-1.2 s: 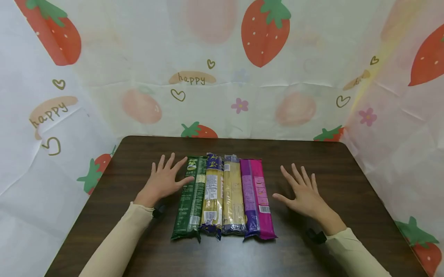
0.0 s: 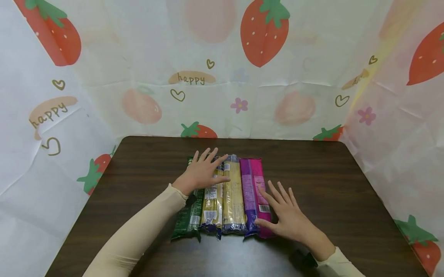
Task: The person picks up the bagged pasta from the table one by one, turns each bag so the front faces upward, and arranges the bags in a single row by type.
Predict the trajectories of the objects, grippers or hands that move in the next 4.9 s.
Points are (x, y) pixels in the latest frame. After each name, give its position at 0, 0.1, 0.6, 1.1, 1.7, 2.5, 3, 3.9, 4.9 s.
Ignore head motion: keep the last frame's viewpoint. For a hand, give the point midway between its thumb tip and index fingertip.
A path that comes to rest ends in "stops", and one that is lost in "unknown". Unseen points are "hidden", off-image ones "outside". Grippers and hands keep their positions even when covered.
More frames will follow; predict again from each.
purple and pink pasta bag: (255, 197) (255, 197) (255, 197) (255, 197) (256, 197) (255, 195) (257, 192) (251, 186) (256, 185)
left hand: (226, 165) (228, 165) (237, 163) (242, 162) (243, 163) (244, 165) (244, 162) (236, 160) (236, 153)
right hand: (252, 199) (251, 201) (248, 207) (247, 212) (247, 214) (251, 211) (255, 207) (254, 202) (265, 192)

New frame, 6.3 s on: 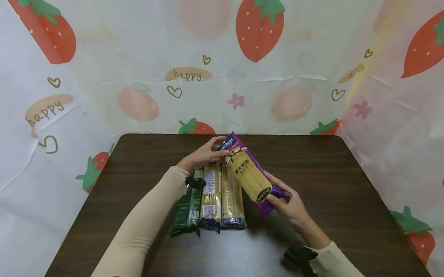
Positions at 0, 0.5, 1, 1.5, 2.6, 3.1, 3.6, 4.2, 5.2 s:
purple and pink pasta bag: (250, 174) (253, 170) (255, 173) (260, 171) (268, 170) stops
left hand: (224, 144) (225, 146) (230, 145) (237, 142) (252, 147) (252, 148) (255, 150) (249, 154) (230, 158)
right hand: (260, 181) (263, 179) (264, 184) (266, 184) (272, 180) (271, 180) (273, 182) (273, 183) (236, 199)

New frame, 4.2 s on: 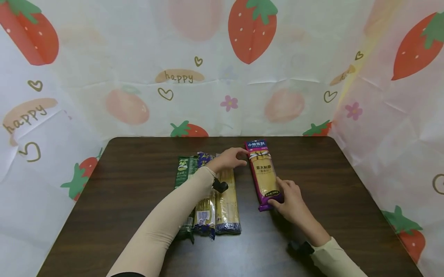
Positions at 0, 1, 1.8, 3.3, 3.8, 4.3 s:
clear spaghetti bag with blue label: (227, 194) (227, 194) (225, 193) (232, 188) (232, 183) (234, 179)
left hand: (243, 156) (224, 161) (223, 161) (223, 164) (221, 160) (221, 154)
right hand: (267, 185) (230, 203) (218, 209) (232, 201) (233, 196) (236, 192)

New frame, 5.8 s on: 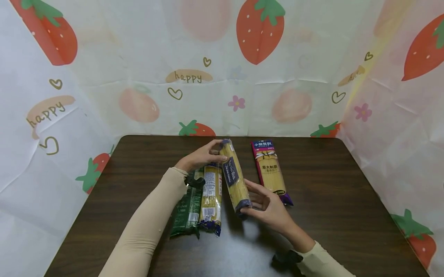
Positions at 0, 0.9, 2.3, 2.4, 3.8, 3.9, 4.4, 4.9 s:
left hand: (222, 147) (220, 144) (231, 146) (231, 146) (230, 148) (230, 149) (221, 150) (211, 152)
right hand: (239, 191) (238, 191) (243, 187) (243, 187) (244, 187) (244, 187) (230, 190) (217, 201)

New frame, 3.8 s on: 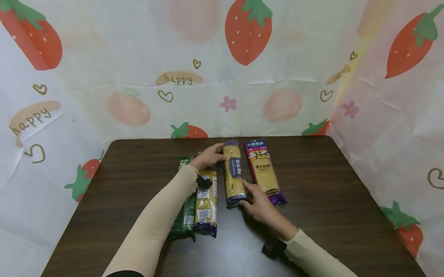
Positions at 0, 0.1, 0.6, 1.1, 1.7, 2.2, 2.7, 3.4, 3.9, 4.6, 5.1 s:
yellow pasta bag with navy ends: (206, 194) (206, 194) (206, 194) (206, 194) (206, 193) (206, 193) (207, 193) (214, 192) (219, 191) (219, 186) (218, 183)
left hand: (223, 148) (223, 149) (214, 151) (204, 153) (207, 158) (207, 160) (208, 161) (210, 159) (209, 160) (209, 156) (206, 152)
right hand: (238, 187) (238, 187) (224, 191) (211, 203) (201, 208) (200, 205) (203, 206) (213, 203) (219, 202) (221, 196) (222, 194)

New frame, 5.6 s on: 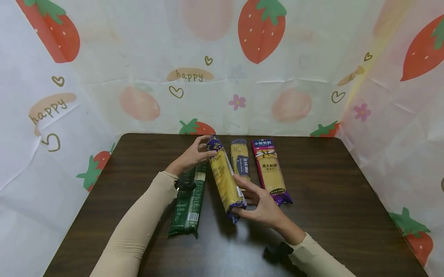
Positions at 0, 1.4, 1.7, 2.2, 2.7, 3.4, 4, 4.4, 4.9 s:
yellow pasta bag with navy ends: (225, 178) (221, 173) (220, 172) (218, 172) stops
left hand: (211, 143) (210, 143) (212, 142) (213, 143) (211, 144) (210, 144) (209, 146) (206, 149) (193, 154)
right hand: (231, 188) (228, 188) (225, 187) (221, 185) (218, 185) (216, 186) (215, 191) (209, 198) (195, 205)

